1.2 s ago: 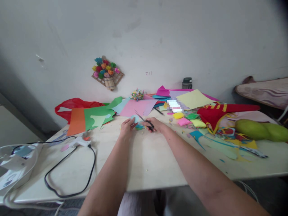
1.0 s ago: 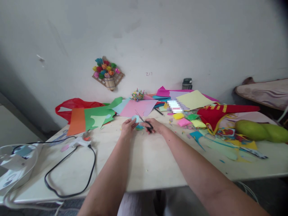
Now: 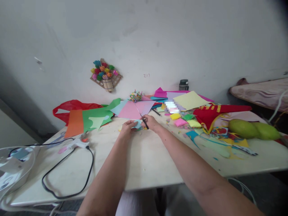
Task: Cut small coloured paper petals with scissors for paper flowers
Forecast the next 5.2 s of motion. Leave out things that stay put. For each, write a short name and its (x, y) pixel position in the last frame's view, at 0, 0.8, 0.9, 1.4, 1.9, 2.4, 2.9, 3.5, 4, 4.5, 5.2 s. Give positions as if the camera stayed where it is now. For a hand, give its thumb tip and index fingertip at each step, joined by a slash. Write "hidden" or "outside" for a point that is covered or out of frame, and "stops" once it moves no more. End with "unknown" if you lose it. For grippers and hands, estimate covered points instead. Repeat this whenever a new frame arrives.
black-handled scissors: (143, 118) (142, 120) (142, 120) (141, 123) stops
right hand: (141, 125)/(140, 120) (137, 127)/(139, 122) (137, 126)/(139, 124) (137, 130)/(139, 127) (138, 127)/(140, 127) (138, 126)/(142, 128) stops

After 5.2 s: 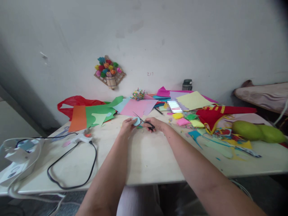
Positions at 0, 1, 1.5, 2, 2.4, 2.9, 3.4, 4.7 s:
black-handled scissors: (144, 122) (145, 122) (149, 118) (150, 117) (148, 116) (147, 119) (146, 120) (149, 116)
light blue paper petal: (137, 121) (137, 121) hidden hidden hidden (124, 124) stops
right hand: (141, 126)/(146, 126) (141, 126)/(146, 127) (143, 121)/(147, 122) (145, 120)/(148, 117) (148, 122)/(148, 116) (150, 125)/(147, 118) (149, 123)/(146, 118) (149, 123)/(147, 116)

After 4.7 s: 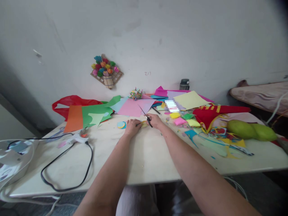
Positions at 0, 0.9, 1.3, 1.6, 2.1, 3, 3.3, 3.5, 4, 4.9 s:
black-handled scissors: (146, 116) (151, 112) (147, 115) (148, 115) (148, 115) (142, 121) (143, 119) (144, 117) (149, 112) (147, 113)
bright yellow paper petal: (144, 123) (145, 117) (142, 121) (132, 118) (121, 124) stops
pale yellow paper piece: hidden hidden hidden hidden hidden hidden hidden (143, 124) (141, 119) (139, 118)
left hand: (141, 124)/(142, 124) (138, 126)/(143, 123) (139, 120)/(140, 122) (130, 117)/(129, 118) (121, 120)/(119, 121) (141, 125)/(141, 124) (139, 125)/(141, 124) (140, 126)/(142, 123) (138, 121)/(139, 121) (139, 118)/(137, 120)
right hand: (146, 122)/(144, 116) (148, 117)/(147, 110) (144, 120)/(142, 111) (143, 119)/(144, 112) (145, 121)/(146, 115) (146, 125)/(142, 121) (146, 123)/(143, 119) (146, 122)/(143, 117) (144, 116)/(145, 112) (141, 119)/(143, 114)

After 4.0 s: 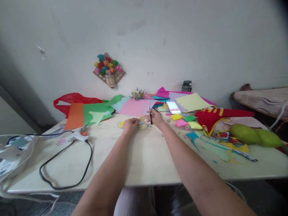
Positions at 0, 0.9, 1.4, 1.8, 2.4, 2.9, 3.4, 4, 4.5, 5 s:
black-handled scissors: (150, 113) (148, 114) (148, 113) (149, 113) (149, 112) (146, 116) (144, 117) (142, 120) stops
pale yellow paper piece: (142, 119) (140, 119) (142, 120) (141, 119) (140, 117) (136, 116) (133, 115) stops
left hand: (139, 121)/(139, 121) (140, 118)/(138, 120) (140, 118)/(140, 123) (146, 126)/(148, 123) (143, 118)/(141, 119) (138, 116)/(136, 117) (136, 116)/(134, 118) (134, 116)/(132, 117) stops

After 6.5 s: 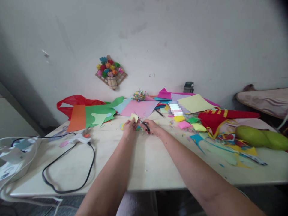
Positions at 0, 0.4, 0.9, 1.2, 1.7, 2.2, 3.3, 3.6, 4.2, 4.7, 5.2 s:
black-handled scissors: (143, 122) (143, 122) (142, 122) (143, 122) (143, 121) (144, 121) (144, 120) (145, 120) (150, 115) (146, 120) (146, 121)
pale yellow paper piece: (134, 118) (134, 118) (133, 118) (133, 118) (135, 118) (135, 118) (136, 118) (138, 119) (143, 121) (139, 118) (137, 119)
left hand: (135, 118)/(134, 118) (135, 117)/(133, 119) (135, 117)/(133, 119) (135, 118)/(133, 118) (137, 118)/(133, 120) (137, 119)/(133, 121) (137, 119)/(134, 120) (139, 120)/(138, 118) (143, 122)/(139, 123) (140, 119)/(135, 121) (138, 119)/(134, 122)
right hand: (138, 125)/(142, 126) (138, 126)/(142, 126) (138, 126)/(141, 126) (139, 125)/(143, 126) (140, 124)/(144, 126) (140, 124)/(144, 126) (140, 123)/(143, 125) (140, 123)/(143, 124) (145, 118)/(148, 116) (142, 122)/(145, 124) (142, 125)/(145, 126)

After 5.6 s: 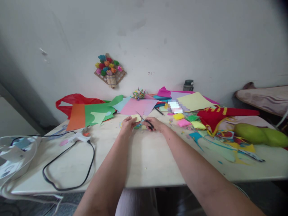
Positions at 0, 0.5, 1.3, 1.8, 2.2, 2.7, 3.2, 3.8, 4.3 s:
black-handled scissors: (145, 120) (145, 120) (145, 120) (146, 118) (149, 114) (147, 117) (145, 119) stops
right hand: (142, 123)/(145, 124) (142, 123)/(145, 125) (141, 123)/(145, 125) (141, 123)/(143, 121) (143, 118)/(146, 115) (142, 119)/(145, 119) (141, 122)/(144, 124) stops

